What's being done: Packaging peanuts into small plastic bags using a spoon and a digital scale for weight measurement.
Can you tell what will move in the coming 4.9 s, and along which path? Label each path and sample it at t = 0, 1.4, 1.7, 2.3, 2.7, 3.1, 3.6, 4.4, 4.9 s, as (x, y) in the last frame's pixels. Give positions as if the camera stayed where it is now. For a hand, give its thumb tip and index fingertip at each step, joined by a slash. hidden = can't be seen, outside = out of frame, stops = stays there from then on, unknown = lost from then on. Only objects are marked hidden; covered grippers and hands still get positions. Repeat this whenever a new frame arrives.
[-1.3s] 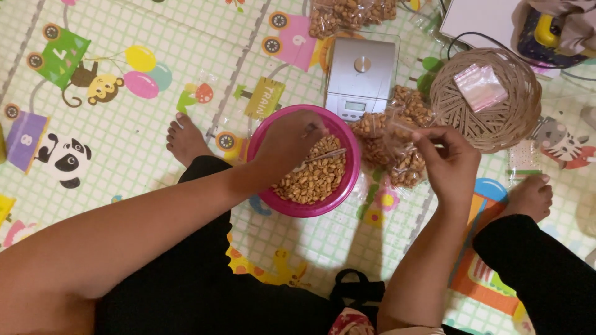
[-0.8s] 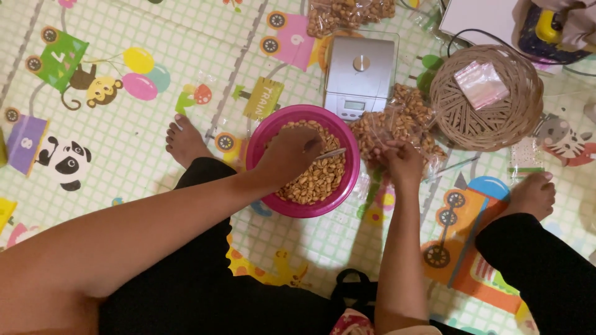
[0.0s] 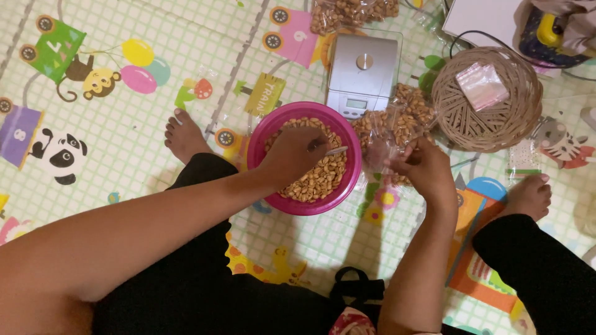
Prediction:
small clear plastic bag: (382, 154) (345, 154) (347, 153) (341, 155) (346, 150) (337, 148) (341, 151) (326, 156) (306, 133)
left hand: (325, 145)/(325, 144) (338, 155)/(338, 157) (342, 160)/(338, 159) (337, 151)/(340, 149) (332, 149)/(344, 123) (333, 147)/(337, 137) (321, 145)/(327, 124) (343, 154)/(335, 138) (325, 135)/(314, 124)
right hand: (388, 166)/(402, 159) (351, 161)/(354, 153) (344, 164)/(346, 151) (338, 164)/(348, 146) (338, 154)/(353, 144) (347, 153)/(337, 149) (363, 152)/(353, 144) (341, 154)/(333, 144) (338, 154)/(334, 146)

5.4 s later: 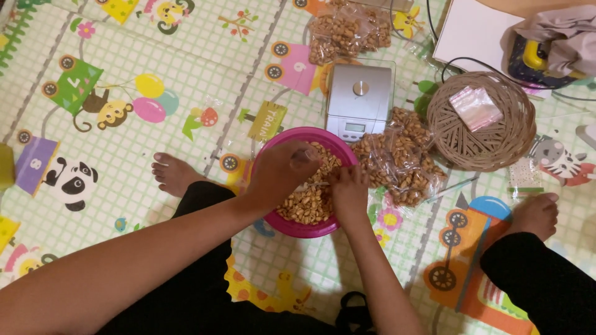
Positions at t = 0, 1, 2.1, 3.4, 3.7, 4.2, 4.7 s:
small clear plastic bag: (303, 160) (301, 163) (298, 169) (296, 170) (295, 168) (300, 170) (303, 171)
metal spoon: (317, 184) (320, 172) (330, 175) (324, 172) (341, 163) (326, 172) (312, 173)
left hand: (323, 163)/(310, 150) (314, 148)/(310, 157) (309, 179)/(301, 162) (301, 168)/(298, 156) (300, 171)/(299, 158) (308, 178)/(307, 157) (311, 180)/(313, 158)
right hand: (333, 185)/(328, 180) (328, 181)/(323, 174) (348, 183)/(341, 176) (343, 164)/(335, 168) (375, 151)/(363, 157) (342, 161)/(338, 167) (323, 171)/(327, 169)

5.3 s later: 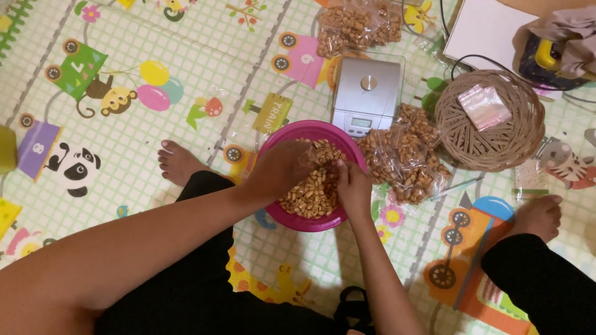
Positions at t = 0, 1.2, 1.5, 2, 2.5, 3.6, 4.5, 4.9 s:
small clear plastic bag: (304, 162) (308, 162) (310, 158) (305, 160) (305, 159) (306, 155) (335, 170) (333, 166)
metal spoon: (332, 164) (335, 158) (345, 150) (321, 170) (351, 154) (339, 167) stops
left hand: (310, 169)/(310, 144) (318, 173)/(318, 151) (313, 166)/(313, 139) (311, 166)/(310, 141) (313, 167)/(311, 143) (312, 153)/(311, 153) (329, 163)/(333, 154) (333, 168)/(336, 150)
right hand: (339, 163)/(339, 168) (354, 151)/(350, 158) (370, 141)/(365, 150) (331, 159)/(326, 168) (389, 141)/(374, 150) (366, 167)/(374, 160) (326, 192)/(326, 167) (330, 192)/(328, 171)

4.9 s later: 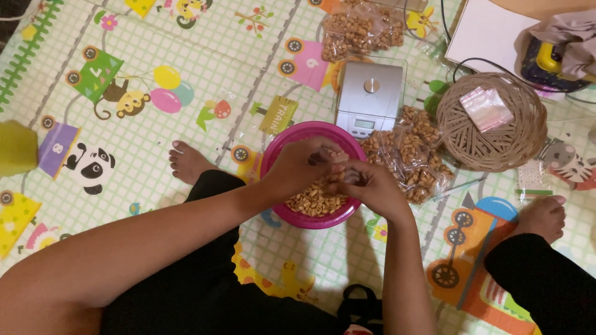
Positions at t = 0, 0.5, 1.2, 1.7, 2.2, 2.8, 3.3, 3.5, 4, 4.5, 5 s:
small clear plastic bag: (337, 167) (338, 171) (336, 174) (338, 175) (342, 173) (354, 163) (425, 160) (431, 166) (430, 177) (430, 177) hidden
small clear plastic bag: hidden hidden hidden hidden hidden hidden hidden hidden hidden (382, 197) (391, 173)
left hand: (337, 169)/(340, 152) (338, 170)/(341, 143) (333, 163)/(340, 160) (334, 164)/(341, 156) (345, 170)/(346, 161) (339, 158)/(340, 155) (330, 153)/(325, 163) (331, 157)/(326, 169) (328, 165)/(326, 163) (326, 166)/(325, 162) (329, 169)/(331, 159)
right hand: (335, 193)/(332, 172) (344, 168)/(349, 159) (350, 165)/(353, 158) (348, 165)/(348, 160) (351, 164)/(350, 159) (372, 160)/(371, 156) (414, 161)/(431, 155) (426, 167)/(444, 166) (385, 199)/(390, 203) (378, 202)/(386, 200) (408, 171)/(417, 161)

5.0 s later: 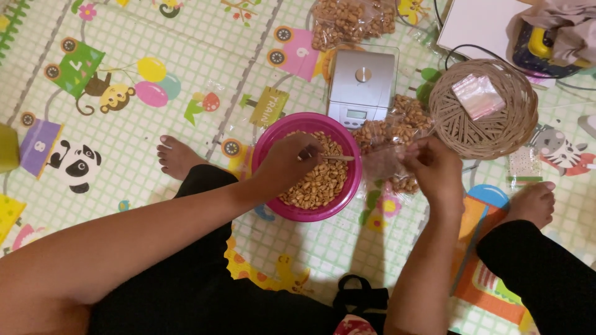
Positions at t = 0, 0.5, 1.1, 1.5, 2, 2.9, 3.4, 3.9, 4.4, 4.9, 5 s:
small clear plastic bag: (383, 163) (334, 156) (327, 153) (323, 157) (325, 154) (333, 156) (330, 152) (323, 164) (305, 150) (297, 147) (296, 147)
metal spoon: (336, 157) hidden hidden hidden hidden hidden hidden hidden (325, 160) (317, 160) (317, 162)
left hand: (320, 160)/(322, 150) (323, 153)/(321, 151) (316, 158)/(322, 151) (317, 157)/(313, 151) (311, 161)/(323, 135) (317, 158)/(315, 154) (306, 142)/(310, 139) (329, 169)/(326, 155) (316, 157)/(311, 144) (303, 149)/(302, 133) (302, 150)/(303, 131)
right hand: (400, 160)/(409, 150) (325, 163)/(334, 157) (327, 161)/(328, 143) (326, 159)/(338, 153) (343, 161)/(332, 156) (356, 165)/(355, 157) (353, 162)/(352, 152) (333, 169)/(325, 157) (335, 165)/(333, 162) (324, 171)/(317, 162) (315, 178)/(308, 167)

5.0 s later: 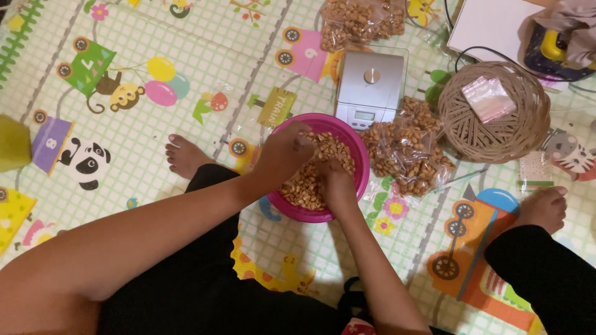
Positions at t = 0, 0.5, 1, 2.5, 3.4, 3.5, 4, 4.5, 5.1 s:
small clear plastic bag: (303, 146) (303, 166) (309, 153) (314, 149) (306, 148) (307, 149) (314, 154) (307, 149) (306, 150)
metal spoon: (323, 161) (324, 168) (359, 153) (377, 133) (341, 160) (352, 155) (344, 150) (329, 165) (341, 161)
left hand: (309, 149)/(310, 130) (321, 159)/(316, 135) (319, 159)/(319, 140) (324, 158)/(326, 132) (314, 155)/(313, 128) (313, 151)/(313, 129) (321, 167)/(327, 133) (313, 158)/(312, 133) (311, 161)/(312, 133)
right hand: (321, 177)/(313, 166) (334, 176)/(326, 171) (378, 159)/(371, 154) (413, 138)/(395, 133) (363, 149)/(356, 154) (377, 143)/(368, 148) (372, 141)/(362, 144) (335, 165)/(334, 165) (368, 148)/(358, 153)

